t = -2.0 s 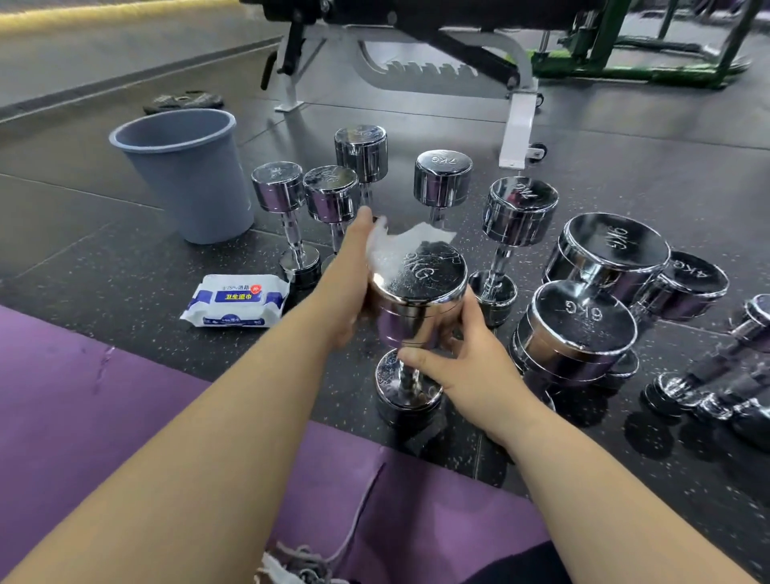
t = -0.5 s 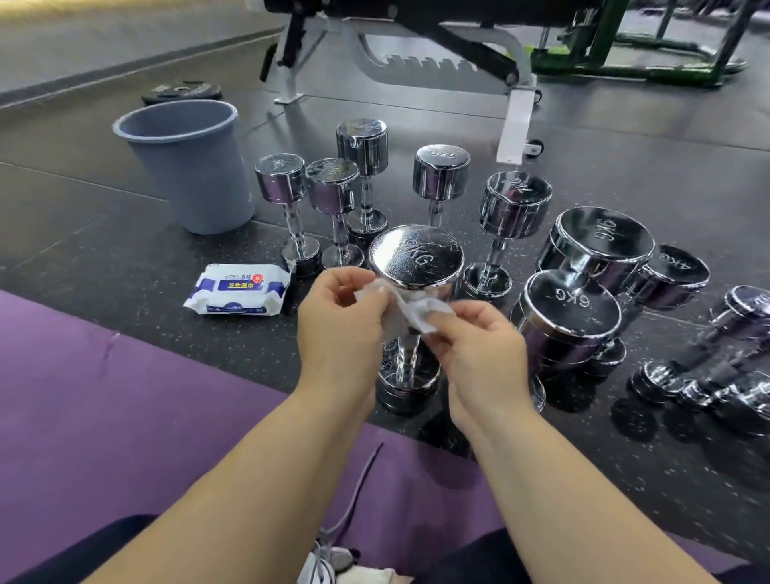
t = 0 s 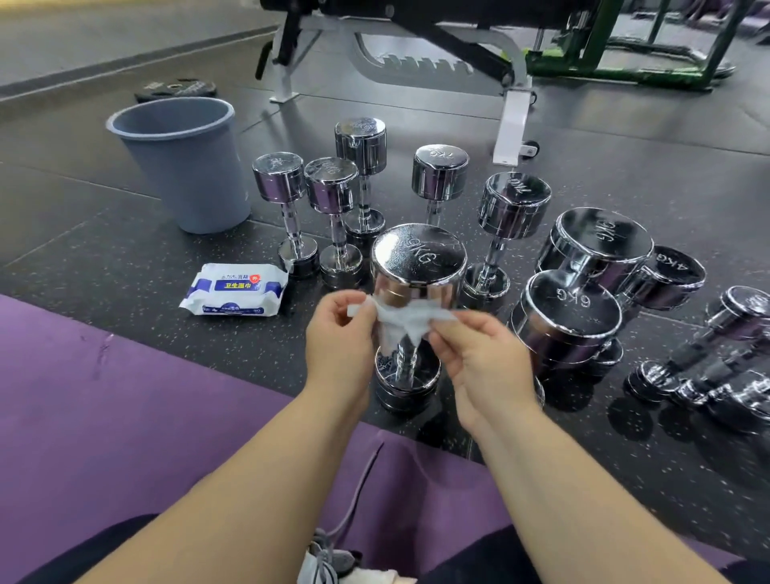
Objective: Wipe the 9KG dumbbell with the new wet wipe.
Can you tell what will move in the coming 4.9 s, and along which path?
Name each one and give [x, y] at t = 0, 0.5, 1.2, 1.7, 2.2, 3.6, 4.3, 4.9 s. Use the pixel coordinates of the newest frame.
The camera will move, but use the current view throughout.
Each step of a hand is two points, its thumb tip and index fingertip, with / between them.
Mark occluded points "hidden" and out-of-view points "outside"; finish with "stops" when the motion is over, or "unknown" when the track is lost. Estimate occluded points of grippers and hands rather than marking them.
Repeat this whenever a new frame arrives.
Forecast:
chrome 9KG dumbbell: [414, 307] [414, 307] [418, 304] [413, 296] [420, 304] [282, 325] [286, 329] [298, 324]
white wet wipe: [404, 320] [439, 342] [460, 306] [448, 236] hidden hidden hidden hidden
left hand: [368, 300]/[367, 293] [429, 316]/[427, 320] [369, 244]/[382, 237] [362, 243]/[395, 253] [384, 241]/[400, 219] [282, 351]/[295, 315] [313, 353]/[326, 332] [298, 324]/[316, 314]
right hand: [428, 318]/[441, 314] [431, 324]/[426, 326] [455, 263]/[432, 253] [465, 181]/[405, 218] [459, 226]/[415, 240] [293, 328]/[286, 269] [352, 298]/[352, 316] [363, 298]/[357, 303]

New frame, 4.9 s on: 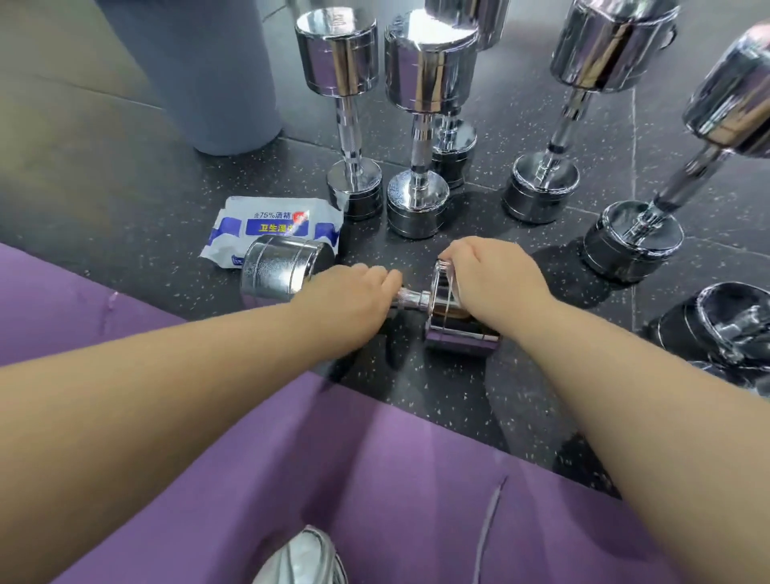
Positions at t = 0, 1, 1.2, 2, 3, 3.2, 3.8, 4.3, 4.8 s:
chrome 9KG dumbbell: [375, 293] [371, 300] [372, 300] [372, 291] [371, 298] [365, 291] [373, 280] [367, 292] [448, 285]
white wet wipe: hidden [379, 293] [381, 290] [405, 313] [430, 298] [445, 264] [509, 276] [470, 361] [581, 252]
left hand: [370, 290]/[393, 274] [357, 287]/[383, 287] [353, 312]/[338, 288] [421, 273]/[431, 278] [403, 323]/[412, 288] [407, 318]/[413, 295] [401, 296]/[420, 292] [493, 260]/[447, 289] [539, 178]/[513, 227]
right hand: [467, 254]/[451, 260] [466, 258]/[449, 260] [466, 251]/[451, 260] [510, 245]/[490, 264] [450, 325]/[431, 298] [465, 274]/[439, 252] [515, 272]/[494, 302] [471, 324]/[446, 317] [572, 237]/[544, 234]

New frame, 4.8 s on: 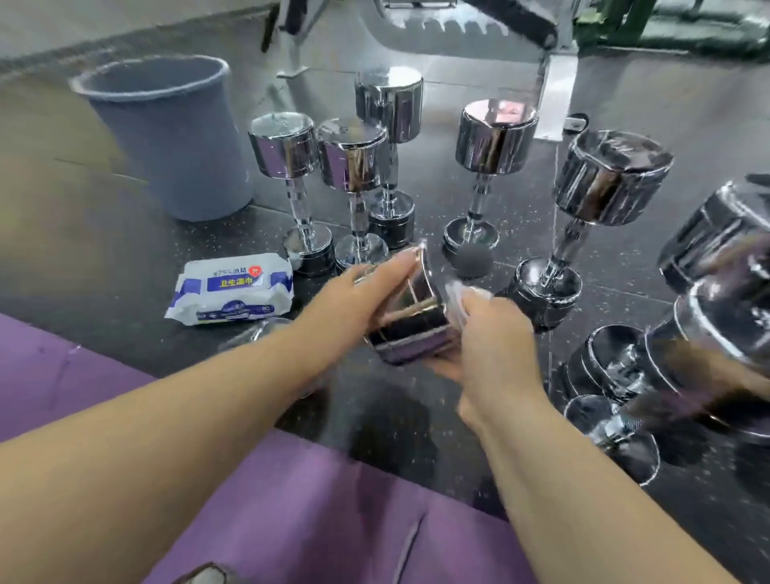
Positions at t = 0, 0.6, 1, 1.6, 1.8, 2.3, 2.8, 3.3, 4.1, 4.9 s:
chrome 9KG dumbbell: [355, 331] [404, 295] [318, 308] [322, 315] [317, 313] [326, 311] [330, 313] [333, 312] [336, 309] [335, 319]
white wet wipe: [463, 301] [493, 205] [294, 217] [256, 237] [308, 197] [352, 203] [296, 197] [393, 288] [395, 289] [367, 341]
left hand: [411, 245]/[408, 282] [378, 197]/[459, 230] [293, 208]/[345, 232] [287, 217]/[331, 238] [264, 225]/[289, 237] [244, 209]/[289, 232] [240, 188]/[308, 214] [266, 208]/[302, 213] [280, 218]/[310, 213] [278, 236]/[304, 241]
right hand: [454, 289]/[435, 287] [487, 200]/[466, 189] [306, 211]/[260, 185] [267, 227]/[242, 204] [300, 194]/[275, 187] [353, 182]/[325, 157] [291, 191]/[271, 175] [399, 250]/[343, 267] [402, 240]/[344, 281] [374, 339]/[362, 325]

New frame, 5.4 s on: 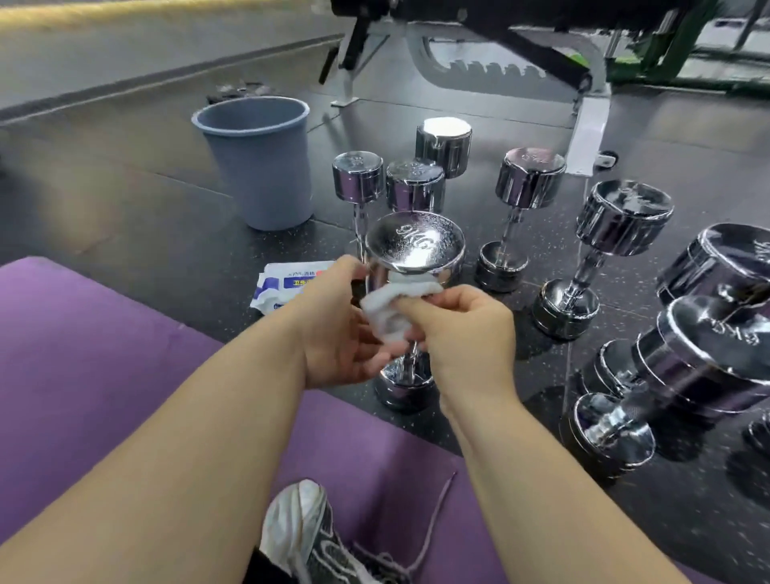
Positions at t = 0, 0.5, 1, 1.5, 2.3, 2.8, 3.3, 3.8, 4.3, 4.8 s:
white wet wipe: [395, 306] [393, 283] [378, 295] [365, 257] [389, 228] [398, 218] [372, 234] [371, 299] [438, 321] hidden
left hand: [381, 285]/[408, 321] [363, 271]/[362, 269] [354, 286]/[368, 288] [368, 255]/[391, 253] [393, 143]/[433, 203] [440, 152]/[441, 236] [376, 188]/[415, 222] [368, 281]/[375, 273] [396, 297]/[424, 282] [357, 275]/[370, 265]
right hand: [398, 298]/[417, 308] [405, 289]/[402, 299] [393, 303]/[387, 331] [470, 284]/[450, 299] [478, 237]/[423, 239] [479, 253]/[425, 254] [475, 256]/[417, 269] [488, 261]/[452, 267] [461, 301]/[419, 308] [436, 254]/[424, 249]

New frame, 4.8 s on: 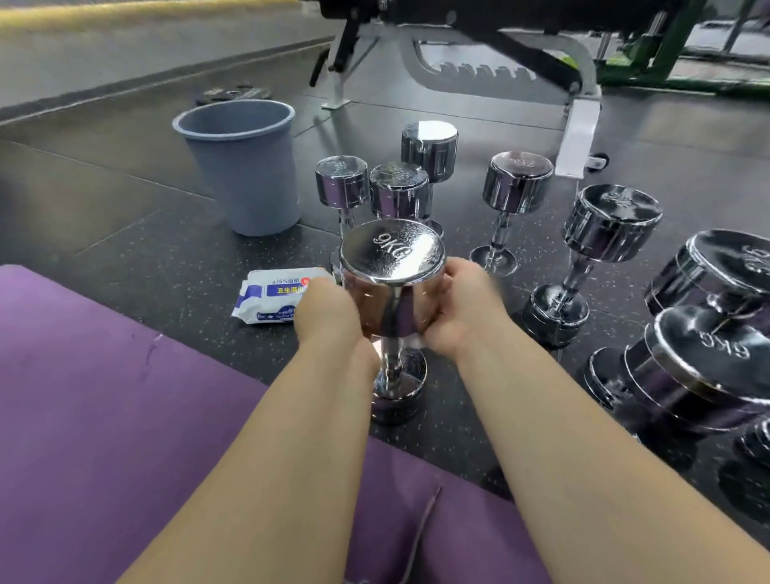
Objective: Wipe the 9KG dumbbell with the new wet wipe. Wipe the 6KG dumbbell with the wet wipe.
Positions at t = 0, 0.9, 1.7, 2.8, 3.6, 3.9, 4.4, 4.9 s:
chrome 9KG dumbbell: [393, 318] [482, 324] [542, 341] stops
white wet wipe: hidden hidden [632, 260] [530, 207] [408, 317] [446, 318] [417, 292] [388, 266]
chrome 7KG dumbbell: [507, 217] [507, 217] [507, 217] [506, 217] [398, 309] [409, 325] [405, 330] [410, 333]
left hand: [337, 287]/[349, 276] [452, 281]/[463, 282] [508, 304]/[524, 304] [511, 172]/[515, 188] [377, 248]/[400, 271] [407, 244]/[423, 288] [368, 243]/[409, 301] [324, 243]/[397, 303]
right hand: [418, 265]/[404, 261] [554, 277]/[508, 293] [615, 261]/[604, 246] [526, 155]/[529, 173] [379, 243]/[388, 281] [416, 246]/[423, 278] [399, 280]/[383, 276] [426, 250]/[403, 252]

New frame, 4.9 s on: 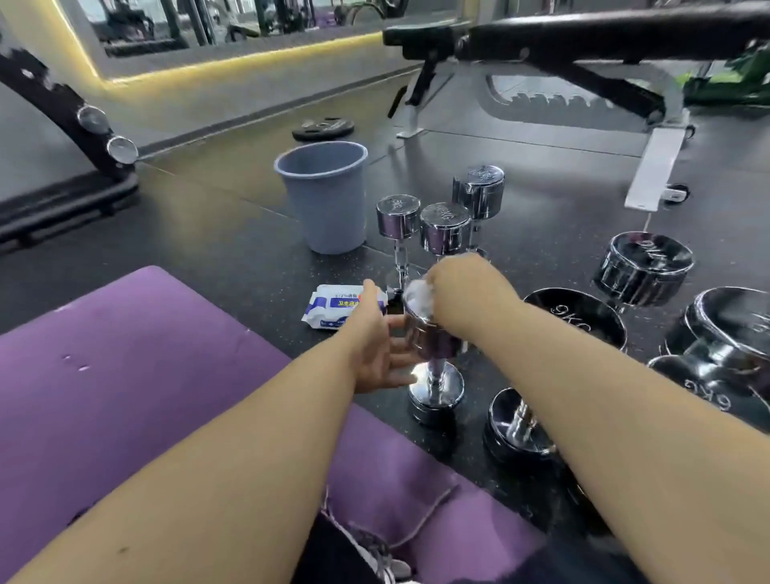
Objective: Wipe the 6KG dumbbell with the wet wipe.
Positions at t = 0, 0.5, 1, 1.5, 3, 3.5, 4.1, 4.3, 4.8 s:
white wet wipe: [417, 296] [439, 298] [444, 286] [453, 312] [424, 316] [411, 306] [407, 318] [409, 294] [445, 284]
left hand: [370, 275]/[425, 326] [365, 284]/[414, 316] [412, 295]/[429, 320] [410, 287]/[435, 304] [394, 310]/[402, 315] [419, 294]/[430, 307] [426, 325]/[428, 318] [420, 307]/[413, 308] [449, 246]/[456, 283]
right hand: [448, 287]/[432, 286] [411, 312]/[408, 291] [447, 296]/[449, 291] [421, 328]/[436, 311] [460, 341]/[457, 318] [466, 307]/[464, 304] [461, 300]/[457, 297] [463, 299]/[455, 295] [475, 302]/[451, 289]

